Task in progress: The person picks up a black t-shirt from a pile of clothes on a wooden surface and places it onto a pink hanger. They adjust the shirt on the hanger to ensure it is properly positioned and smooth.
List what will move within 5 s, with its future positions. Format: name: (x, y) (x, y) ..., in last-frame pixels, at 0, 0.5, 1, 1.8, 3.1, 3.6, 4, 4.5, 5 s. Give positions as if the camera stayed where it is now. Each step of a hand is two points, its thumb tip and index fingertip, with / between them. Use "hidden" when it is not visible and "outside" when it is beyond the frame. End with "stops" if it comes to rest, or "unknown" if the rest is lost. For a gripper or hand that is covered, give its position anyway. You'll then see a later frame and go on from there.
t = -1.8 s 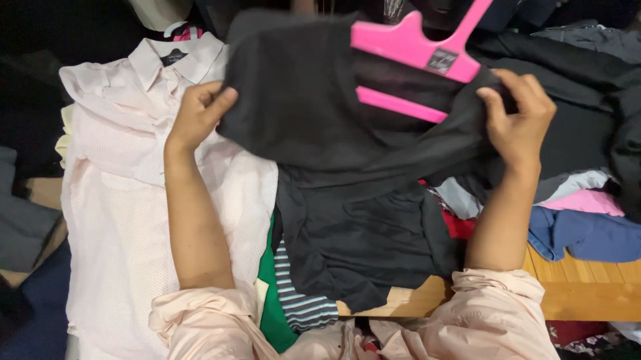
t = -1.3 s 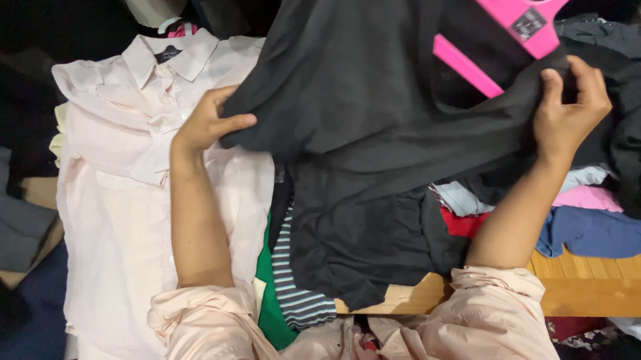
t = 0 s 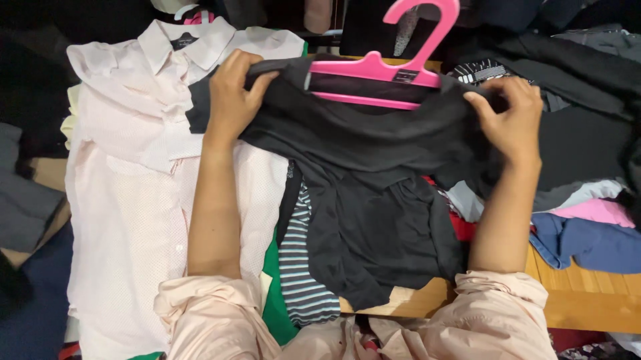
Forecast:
black t-shirt: (361, 175) (365, 179) (362, 174) (348, 180) (364, 169) (368, 172) (357, 159) (350, 157) (347, 157)
pink plastic hanger: (373, 80) (357, 69) (352, 62) (347, 75) stops
left hand: (275, 69)/(262, 68) (243, 66)/(235, 67) (252, 64)/(242, 65) (296, 133)/(265, 141) (269, 128)/(276, 97) (311, 145)/(299, 131) (229, 84)/(224, 70) (240, 121)/(215, 136) (259, 123)/(264, 106)
right hand: (468, 94)/(482, 91) (502, 91)/(505, 83) (474, 89)/(481, 84) (415, 166)/(420, 173) (449, 111)/(456, 81) (445, 154)/(459, 152) (501, 106)/(504, 97) (475, 130)/(485, 118) (448, 168)/(457, 162)

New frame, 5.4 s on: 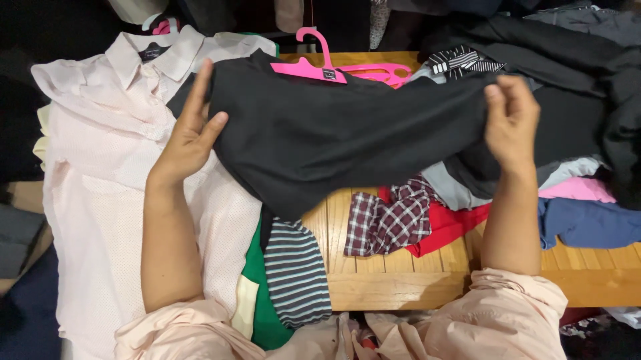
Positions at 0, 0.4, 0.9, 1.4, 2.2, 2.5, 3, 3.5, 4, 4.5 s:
black t-shirt: (330, 130) (315, 142) (315, 194) (324, 186) (315, 176) (311, 156) (251, 156) (159, 169) (161, 156) (206, 153)
pink plastic hanger: (311, 71) (311, 71) (311, 71) (311, 71) (333, 40) (380, 6) (275, 25) (100, 55) (73, 51) (120, 38)
left hand: (224, 112)/(207, 66) (113, 113)/(114, 108) (164, 136)/(138, 122) (250, 85)/(223, 53) (231, 85)/(203, 59) (138, 75)/(142, 69) outside outside outside (85, 74)/(59, 51)
right hand: (491, 88)/(488, 87) (547, 102)/(544, 123) (429, 196)/(432, 190) (368, 88)/(377, 65) (426, 46)/(432, 37) (484, 34)/(492, 23) (416, 16)/(430, 1) (258, 23)/(264, 9) (214, 46)/(225, 34) (230, 40)/(244, 27)

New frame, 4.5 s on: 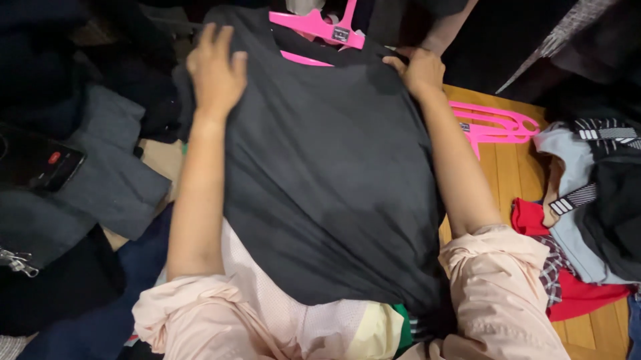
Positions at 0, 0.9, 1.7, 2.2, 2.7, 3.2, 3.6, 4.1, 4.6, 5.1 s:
black t-shirt: (320, 160) (323, 165) (329, 179) (328, 132) (326, 137) (331, 135) (312, 152) (294, 228) (307, 213) (307, 213)
pink plastic hanger: (317, 36) (328, 64) stops
left hand: (242, 56)/(229, 28) (222, 171)/(205, 163) (181, 149)/(173, 151) (212, 77)/(201, 52) (252, 129)/(213, 111) (240, 149)/(236, 158) (34, 199)/(63, 197) outside (198, 230)/(199, 228) (409, 146)/(407, 143)
right hand: (384, 57)/(396, 48) (445, 186)/(450, 183) (487, 171)/(496, 165) (452, 92)/(468, 61) (444, 128)/(457, 117) (479, 138)/(476, 144) (594, 180)/(569, 163) outside (460, 332)/(451, 324) (486, 190)/(487, 191)

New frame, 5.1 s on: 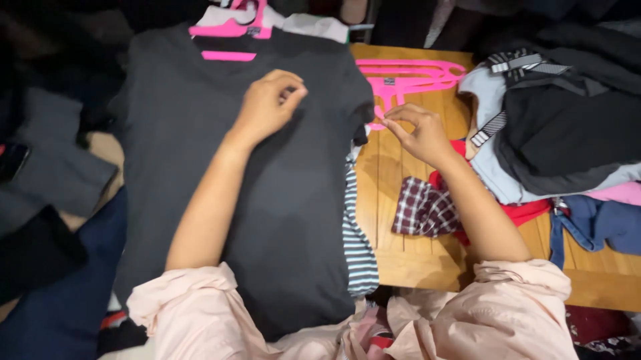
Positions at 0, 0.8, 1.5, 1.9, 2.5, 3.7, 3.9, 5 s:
black t-shirt: (255, 175) (227, 159) (229, 162) (230, 170) (251, 185) (256, 169) stops
left hand: (303, 92)/(302, 90) (376, 121)/(378, 117) (390, 119)/(382, 112) (313, 100)/(306, 98) (254, 104)/(251, 102) (196, 53)/(183, 35) (194, 51)/(183, 35) (190, 52)/(187, 46)
right hand: (384, 123)/(384, 123) (427, 117)/(427, 117) (391, 85)/(397, 69) (336, 32)/(341, 19) (274, 72)/(265, 59) (252, 65)/(253, 54) (247, 66)/(245, 54) (212, 63)/(213, 58)

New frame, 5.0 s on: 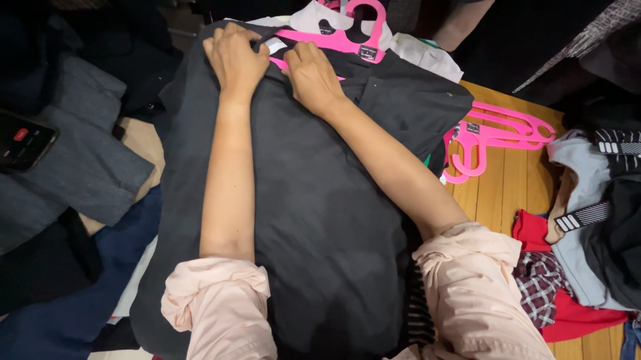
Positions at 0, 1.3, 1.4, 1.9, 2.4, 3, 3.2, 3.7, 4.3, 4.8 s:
black t-shirt: (295, 190) (298, 189) (298, 188) (293, 196) (293, 197) (299, 196) (299, 198) (386, 128) stops
pink plastic hanger: (333, 50) (332, 51) (333, 49) (346, 58) (361, 43) (303, 28) (245, 18) (327, 22) outside outside
left hand: (261, 46)/(260, 38) (251, 47)/(247, 33) (248, 41)/(249, 29) (213, 40)/(219, 28) (240, 36)/(248, 22) (187, 12)/outside (125, 21)/(129, 4) outside (621, 113)/(623, 105) outside
right hand: (286, 67)/(290, 62) (273, 76)/(283, 69) (277, 74)/(285, 67) (293, 89)/(299, 82) (300, 57)/(306, 48) (356, 74)/(370, 41) (389, 84)/(404, 59) (428, 112)/(451, 79) outside outside

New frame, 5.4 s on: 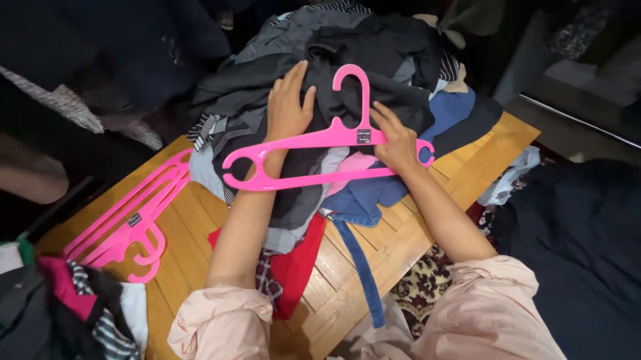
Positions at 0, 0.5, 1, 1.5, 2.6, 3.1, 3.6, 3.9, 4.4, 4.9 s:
pink plastic hanger: (330, 150) (338, 194) (282, 273) outside (148, 224) (273, 129) (258, 146) stops
black garment with white tag: (320, 85) (306, 101) (268, 151) (197, 254) (226, 292) (223, 270) (228, 274) (216, 272) (205, 283) (197, 293)
left hand: (313, 89)/(306, 62) (280, 97)/(283, 96) (241, 147)/(227, 160) (150, 226)/(137, 238) (160, 240)/(153, 240) (167, 227)/(151, 215) (174, 226)/(170, 221) (169, 226)/(171, 220) (145, 227)/(121, 209) (116, 234)/(114, 223)
right hand: (383, 142)/(369, 109) (374, 144)/(369, 127) (305, 208)/(321, 211) (244, 304)/(231, 292) (218, 213)/(215, 206) (298, 137)/(305, 119) (223, 185)/(225, 163) (180, 215)/(189, 197) (180, 216)/(178, 207) (186, 228)/(173, 228)

